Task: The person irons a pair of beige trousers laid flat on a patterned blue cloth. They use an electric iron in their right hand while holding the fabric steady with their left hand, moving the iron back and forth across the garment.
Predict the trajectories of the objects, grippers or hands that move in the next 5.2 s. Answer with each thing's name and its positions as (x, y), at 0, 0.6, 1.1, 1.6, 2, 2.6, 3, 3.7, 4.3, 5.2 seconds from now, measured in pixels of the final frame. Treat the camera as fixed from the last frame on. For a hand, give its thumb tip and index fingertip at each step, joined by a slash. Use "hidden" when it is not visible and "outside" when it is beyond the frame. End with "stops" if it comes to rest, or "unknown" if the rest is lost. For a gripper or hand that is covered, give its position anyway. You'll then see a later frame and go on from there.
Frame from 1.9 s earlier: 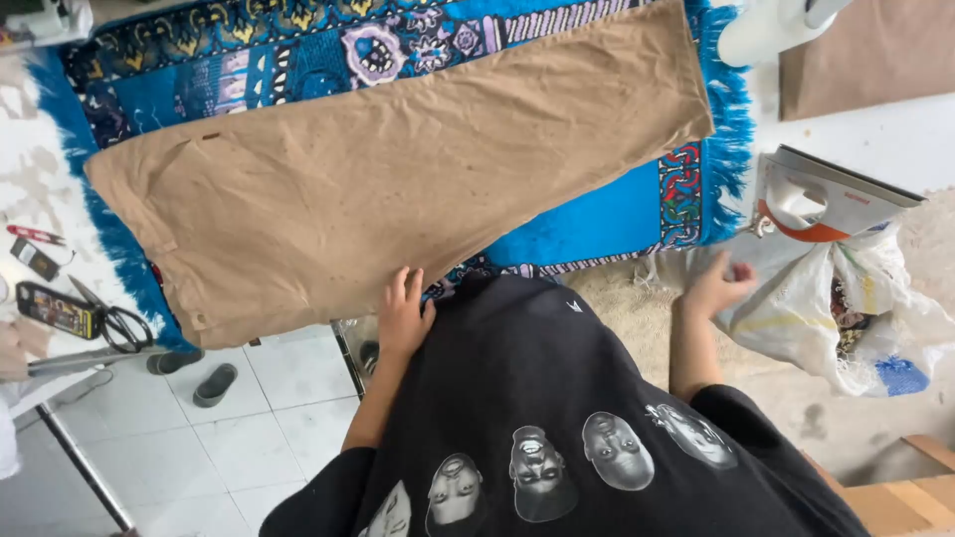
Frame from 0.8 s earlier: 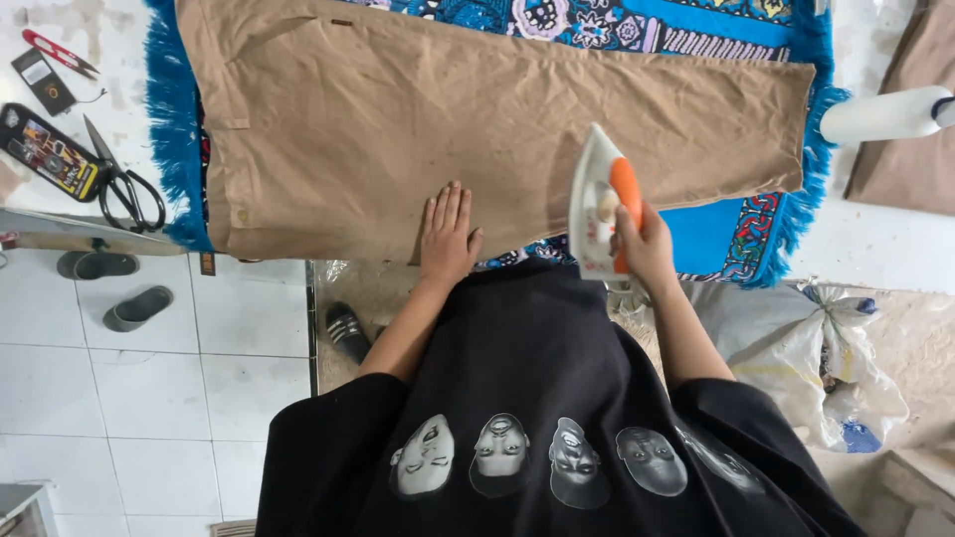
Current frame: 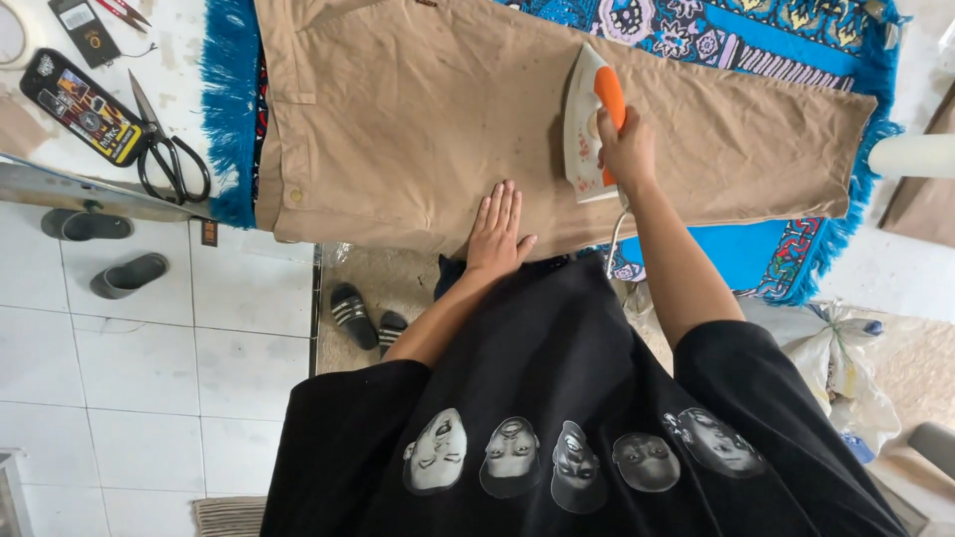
white iron with orange handle: (595, 125) (596, 184) (604, 138) (615, 172) (632, 167) (657, 173) (705, 140) (628, 132) (643, 219) (636, 210)
left hand: (535, 239)/(518, 192) (532, 241)/(518, 192) (530, 247)/(517, 196) (527, 246)/(511, 197) (559, 267)/(556, 225) (567, 267)/(555, 224) (561, 231)/(547, 204) (546, 57)/(549, 23) (551, 93)/(550, 51) (524, 191)/(503, 157)
right hand: (598, 108)/(605, 130) (598, 179)/(606, 194) (607, 130)/(619, 144) (632, 197)/(623, 170) (663, 177)/(646, 153) (689, 189)/(674, 172) (726, 152)/(728, 128) (656, 145)/(650, 139) (670, 237)/(663, 235) (667, 219)/(658, 218)

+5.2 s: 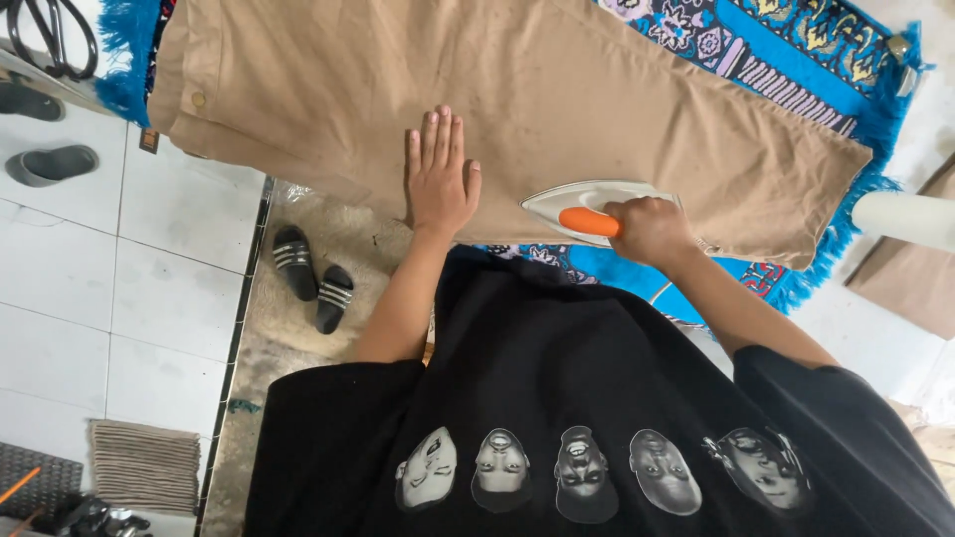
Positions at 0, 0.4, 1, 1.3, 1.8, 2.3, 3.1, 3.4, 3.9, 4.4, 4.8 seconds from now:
white iron with orange handle: (597, 213) (603, 64) (614, 198) (654, 64) (618, 204) (632, 103) (648, 66) (611, 214) (644, 73) (615, 188) (639, 91)
right hand: (625, 230)/(617, 227) (639, 82)/(635, 62) (640, 216)/(637, 200) (668, 75)/(679, 46) (639, 222)/(639, 208) (658, 122)/(654, 101) (665, 69)/(679, 59) (631, 239)/(630, 222) (655, 85)/(668, 57) (641, 207)/(637, 188) (665, 111)/(667, 96)

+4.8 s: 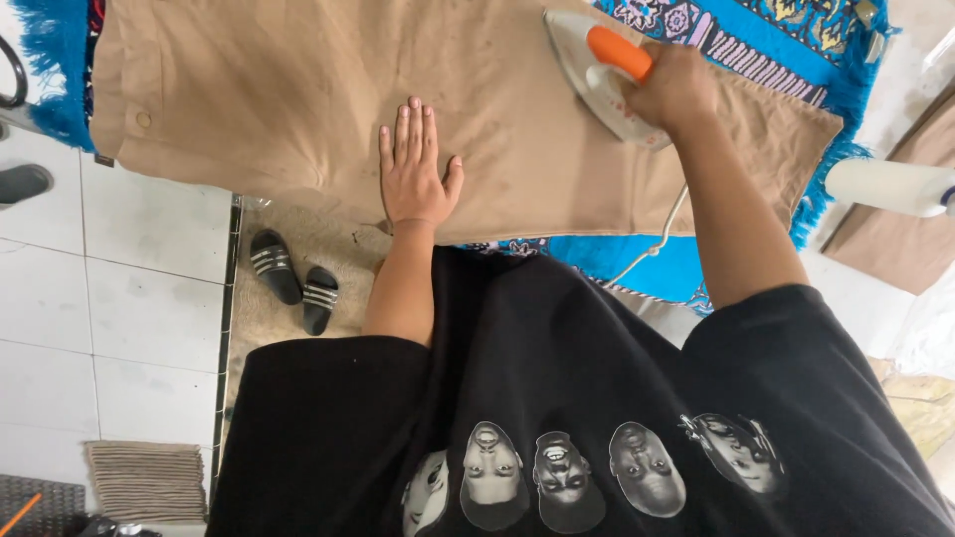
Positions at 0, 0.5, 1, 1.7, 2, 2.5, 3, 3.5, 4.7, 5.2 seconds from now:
white iron with orange handle: (609, 75) (595, 167) (592, 203) (549, 110) (570, 22) (532, 172) (537, 29) (500, 153) (444, 7) (444, 138)
left hand: (457, 156)/(428, 107) (457, 157)/(429, 108) (454, 156)/(426, 105) (429, 158)/(395, 113) (428, 155)/(393, 112) (417, 164)/(382, 116) (401, 170)/(376, 115) (303, 78)/(280, 13) (374, 28)/outside (376, 34)/outside
right hand: (636, 95)/(638, 78) (629, 183)/(625, 173) (621, 224)/(596, 208) (586, 117)/(580, 99) (581, 25)/outside (558, 185)/(553, 173) (558, 43)/(561, 22) (524, 174)/(522, 161) outside (445, 147)/(458, 156)

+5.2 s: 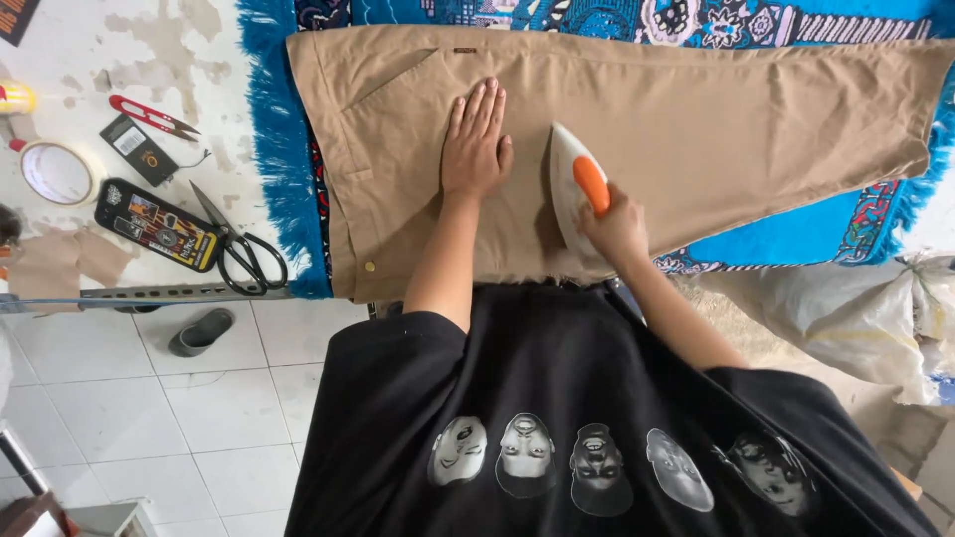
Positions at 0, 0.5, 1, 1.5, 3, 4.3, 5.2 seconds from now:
white iron with orange handle: (582, 197) (588, 168) (594, 128) (602, 216) (599, 101) (607, 80) (781, 116)
right hand: (588, 205)/(597, 207) (598, 181)/(598, 174) (603, 135)/(606, 129) (604, 231)/(616, 234) (609, 109)/(609, 102) (619, 84)/(621, 85) (793, 117)/(797, 110)

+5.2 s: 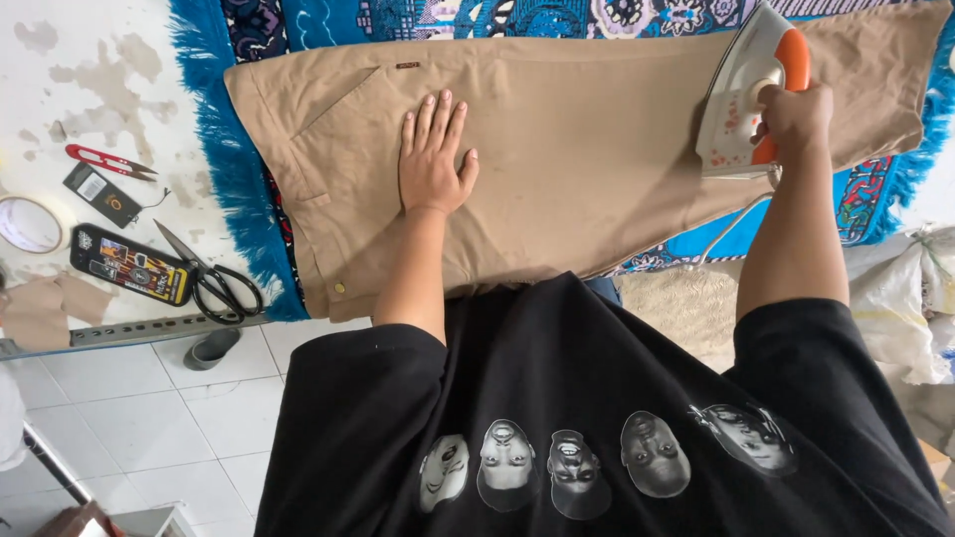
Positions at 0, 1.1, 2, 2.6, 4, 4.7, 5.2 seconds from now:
white iron with orange handle: (757, 97) (661, 81) (594, 152) (538, 103) (730, 151) (605, 205) (626, 202)
left hand: (473, 151)/(463, 101) (471, 151)/(462, 101) (471, 151)/(463, 103) (470, 155)/(461, 104) (468, 153)/(456, 105) (510, 263)/(499, 225) (510, 264)/(500, 225)
right hand: (769, 98)/(774, 88) (670, 85)/(673, 77) (605, 167)/(606, 164) (552, 118)/(557, 119) (739, 157)/(754, 156) (614, 222)/(630, 208) (628, 218)/(633, 211)

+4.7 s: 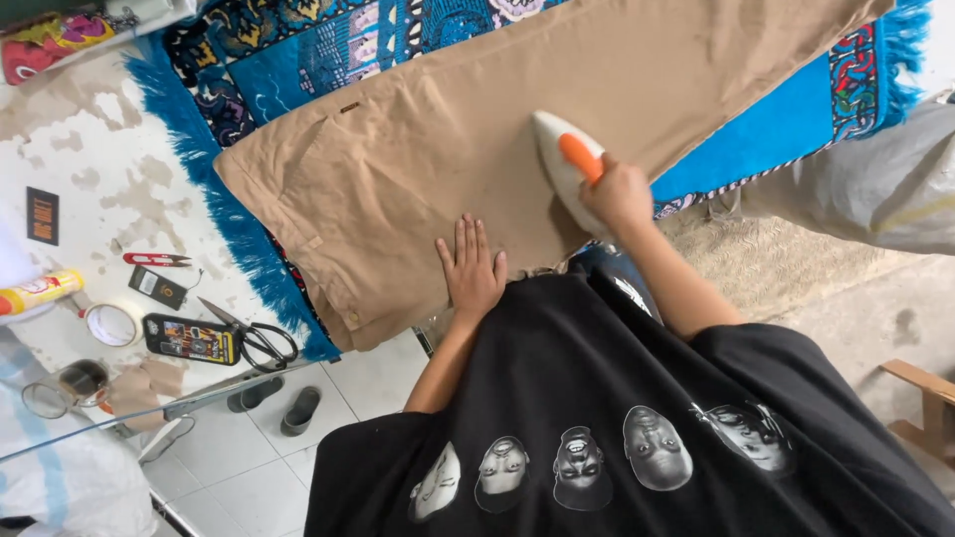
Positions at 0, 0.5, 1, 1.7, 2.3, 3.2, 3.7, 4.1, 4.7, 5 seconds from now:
white iron with orange handle: (577, 172) (593, 162) (617, 134) (558, 180) (721, 49) outside (679, 95) (792, 1) (776, 21) (764, 54)
left hand: (502, 253)/(479, 220) (502, 253)/(480, 220) (502, 255)/(473, 220) (500, 256)/(474, 222) (532, 228)/(502, 203) (580, 196)/(546, 169) (580, 197)/(546, 170) (600, 205)/(571, 171) (621, 210)/(624, 203) (625, 207)/(630, 202)
right hand: (589, 185)/(604, 168) (599, 176)/(605, 169) (626, 140)/(638, 120) (576, 191)/(584, 176) (729, 39)/(736, 55) outside (697, 94)/(680, 94) outside (816, 8)/(810, 12) (784, 68)/(764, 55)

